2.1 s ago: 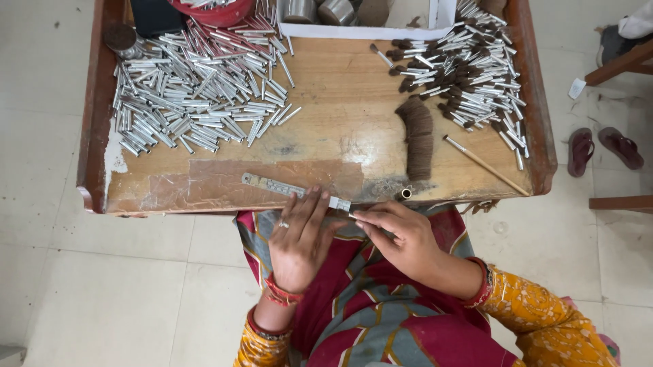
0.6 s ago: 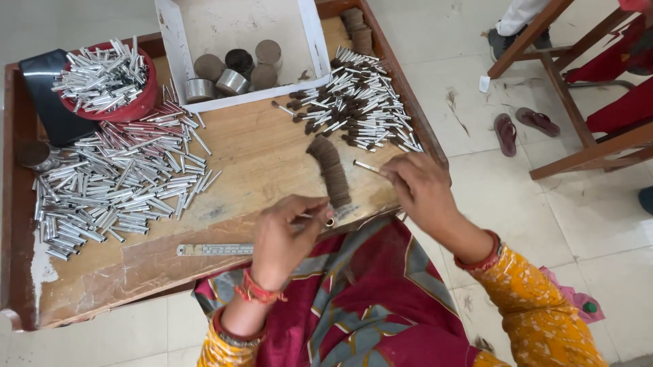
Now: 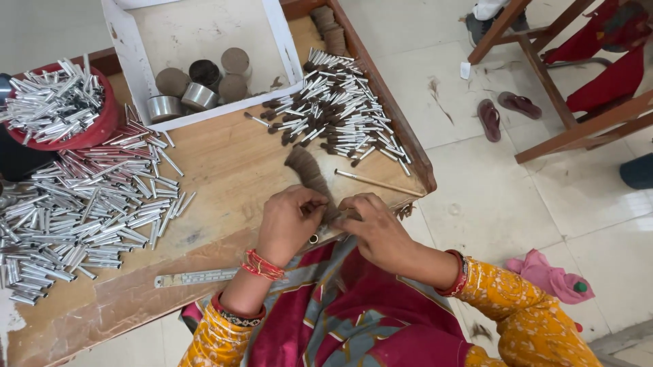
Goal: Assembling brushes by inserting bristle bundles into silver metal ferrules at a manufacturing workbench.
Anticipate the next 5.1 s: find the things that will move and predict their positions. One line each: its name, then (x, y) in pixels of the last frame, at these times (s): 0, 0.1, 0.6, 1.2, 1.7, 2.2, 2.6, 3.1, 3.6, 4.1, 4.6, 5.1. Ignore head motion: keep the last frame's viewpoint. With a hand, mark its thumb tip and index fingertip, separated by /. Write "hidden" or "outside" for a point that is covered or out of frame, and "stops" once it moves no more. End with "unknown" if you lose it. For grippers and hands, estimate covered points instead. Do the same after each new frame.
tuft of brown bristles: hidden hidden hidden hidden (335, 215) (331, 227) (332, 225) (332, 256) (345, 270) (341, 270) (340, 275) (327, 234)
left hand: (321, 209)/(322, 202) (315, 210)/(312, 195) (283, 220)/(277, 195) (319, 205)/(317, 192) (325, 213)/(320, 194) (322, 202)/(318, 189) (293, 221)/(281, 216) (327, 265)/(323, 254) (332, 272)/(331, 274) (329, 275)/(327, 274) (338, 279)/(340, 276) (311, 249)/(301, 234)
right hand: (361, 234)/(334, 221) (357, 232)/(337, 208) (351, 231)/(334, 207) (358, 219)/(336, 215) (343, 225)/(338, 218) (346, 234)/(342, 230) (348, 234)/(336, 224) (348, 260)/(338, 250) (344, 289)/(334, 257) (371, 286)/(367, 279) (348, 282)/(344, 272) (342, 232)/(334, 229)

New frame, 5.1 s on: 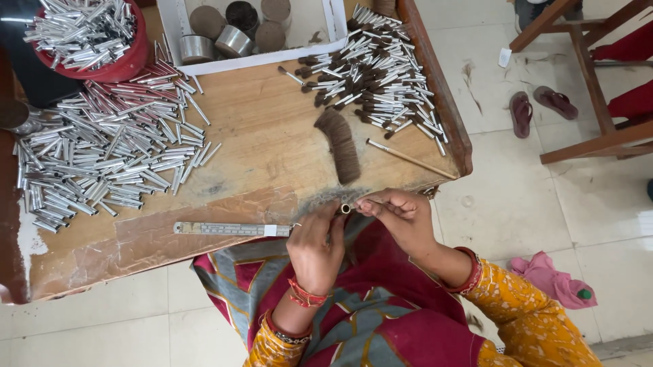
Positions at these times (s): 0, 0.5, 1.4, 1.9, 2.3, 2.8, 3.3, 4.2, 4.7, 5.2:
small brass cup mould: (345, 209) (343, 211) (348, 223) (356, 207) (352, 205) (352, 204) (350, 203) stops
tuft of brown bristles: (355, 206) (347, 210) (351, 220) (356, 205) (352, 203) stops
left hand: (339, 217)/(333, 201) (337, 218)/(337, 206) (344, 235)/(327, 203) (315, 233)/(311, 215) (256, 236)/(253, 227) (265, 238)/(259, 227) (317, 247)/(314, 234) (318, 246)/(313, 237) (343, 237)/(337, 226) (348, 230)/(341, 219)
right hand: (371, 206)/(363, 202) (355, 215)/(348, 205) (360, 241)/(347, 214) (358, 215)/(357, 200) (350, 211)/(351, 197) (349, 216)/(348, 199) (349, 215)/(351, 199) stops

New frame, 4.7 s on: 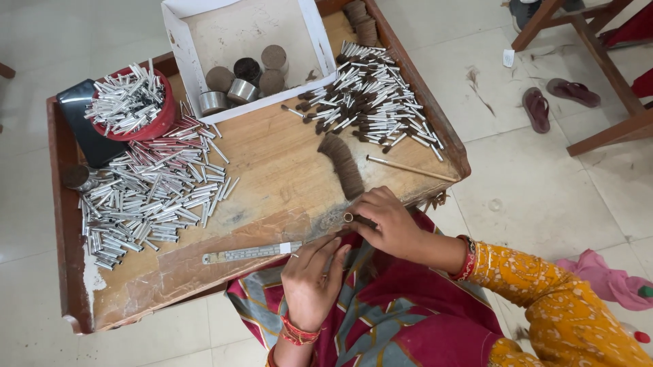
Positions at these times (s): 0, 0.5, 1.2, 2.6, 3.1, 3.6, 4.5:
tuft of brown bristles: (348, 217) (349, 215) (349, 222) (347, 220) (351, 253) (358, 253) (352, 268)
left hand: (343, 250)/(336, 240) (347, 243)/(339, 233) (352, 230)/(338, 220) (346, 236)/(337, 224) (344, 258)/(357, 255) (346, 261)/(350, 261) (348, 270)/(351, 270)
right hand: (352, 227)/(349, 215) (354, 227)/(352, 214) (362, 228)/(353, 214) (353, 219)/(353, 217) (364, 250)/(357, 246) (385, 249)/(378, 247) (370, 267)/(355, 262)

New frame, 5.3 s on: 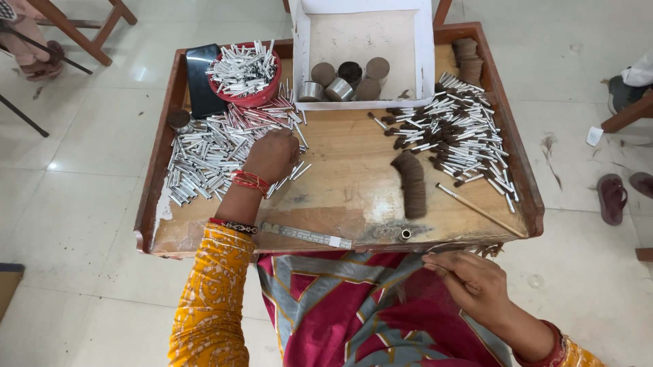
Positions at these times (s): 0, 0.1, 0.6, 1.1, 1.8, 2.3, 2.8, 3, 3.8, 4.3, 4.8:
tuft of brown bristles: (424, 262) (425, 261) (414, 261) (412, 269) (404, 263) (403, 265) (414, 269) (408, 268) (412, 263) (409, 258) (379, 223)
silver metal ferrule: hidden hidden (407, 264) (407, 271) (397, 265) (397, 265) (399, 265) (401, 264) (401, 262) (398, 255) (364, 219)
thin wooden stick with metal tip: (480, 210) (480, 210) (480, 210) (480, 210) (480, 210) (480, 210) (480, 210) (480, 210) (480, 210) (480, 210) (460, 236)
left hand: (293, 158)/(292, 156) (297, 157)/(294, 152) (398, 260)/(400, 253) (399, 264)/(397, 260) (391, 259)/(390, 257) (389, 261)/(386, 257) (390, 264)/(386, 258) (394, 267)/(389, 258) (392, 265)/(390, 260) (401, 262)/(400, 252) (368, 225)/(367, 218)
right hand: (438, 267)/(430, 255) (437, 267)/(431, 255) (433, 270)/(427, 258) (426, 277)/(422, 263) (413, 270)/(411, 256) (412, 273)/(405, 255) (409, 280)/(411, 242) (416, 277)/(409, 257) (411, 286)/(414, 251) (417, 264)/(419, 249) (460, 237)/(450, 218)

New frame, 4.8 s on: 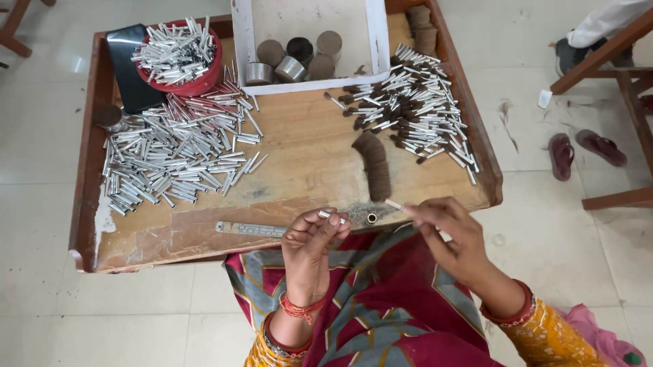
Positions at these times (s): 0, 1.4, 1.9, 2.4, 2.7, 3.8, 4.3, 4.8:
tuft of brown bristles: (342, 217) (375, 232) (373, 241) (371, 240) (364, 248) (358, 255) (360, 261) (346, 257)
silver metal ferrule: (326, 215) (371, 238) (371, 247) (367, 246) (363, 249) (356, 261) (359, 266) (349, 263)
thin wooden stick with metal tip: (423, 218) (440, 190) stops
left hand: (331, 221)/(330, 214) (374, 246)/(367, 238) (375, 253)/(370, 244) (372, 255)/(365, 243) (367, 267)/(360, 257) (360, 271)/(353, 263) (365, 272)/(358, 268) (351, 272)/(346, 263)
right hand: (423, 221)/(411, 204) (384, 234)/(382, 223) (377, 240)/(378, 237) (374, 244)/(374, 236) (369, 254)/(371, 250) (362, 257)/(356, 250) (361, 258)/(362, 257) (354, 266)/(349, 251)

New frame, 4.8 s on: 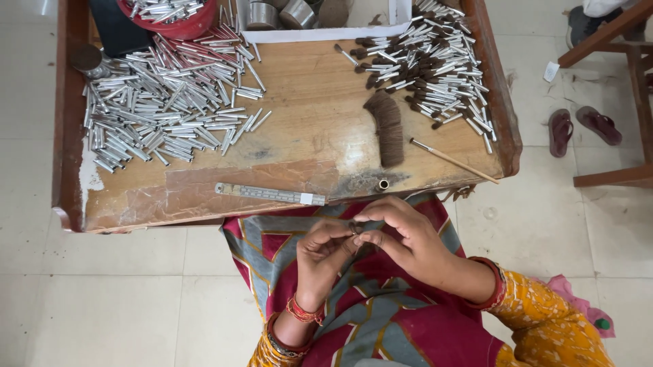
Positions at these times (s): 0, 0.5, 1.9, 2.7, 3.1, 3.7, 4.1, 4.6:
tuft of brown bristles: (356, 227) (328, 214) (417, 122) (425, 128) stops
silver metal ferrule: (358, 233) (338, 217) (431, 128) (442, 132) (447, 134) stops
tuft of brown bristles: hidden hidden hidden hidden hidden (406, 169) (401, 179) (404, 185)
left hand: (358, 242)/(354, 234) (312, 220)/(306, 210) (311, 211)/(303, 192) (398, 141)/(404, 105) (403, 162)/(407, 94) (399, 166)/(408, 97) (405, 153)/(410, 92) (359, 195)/(353, 175)
right hand: (366, 237)/(362, 222) (348, 228)/(343, 216) (432, 149)/(430, 130) (426, 172)/(407, 157) (415, 182)/(413, 170) (415, 183)/(409, 174) (411, 188)/(409, 177) (416, 205)/(406, 186)

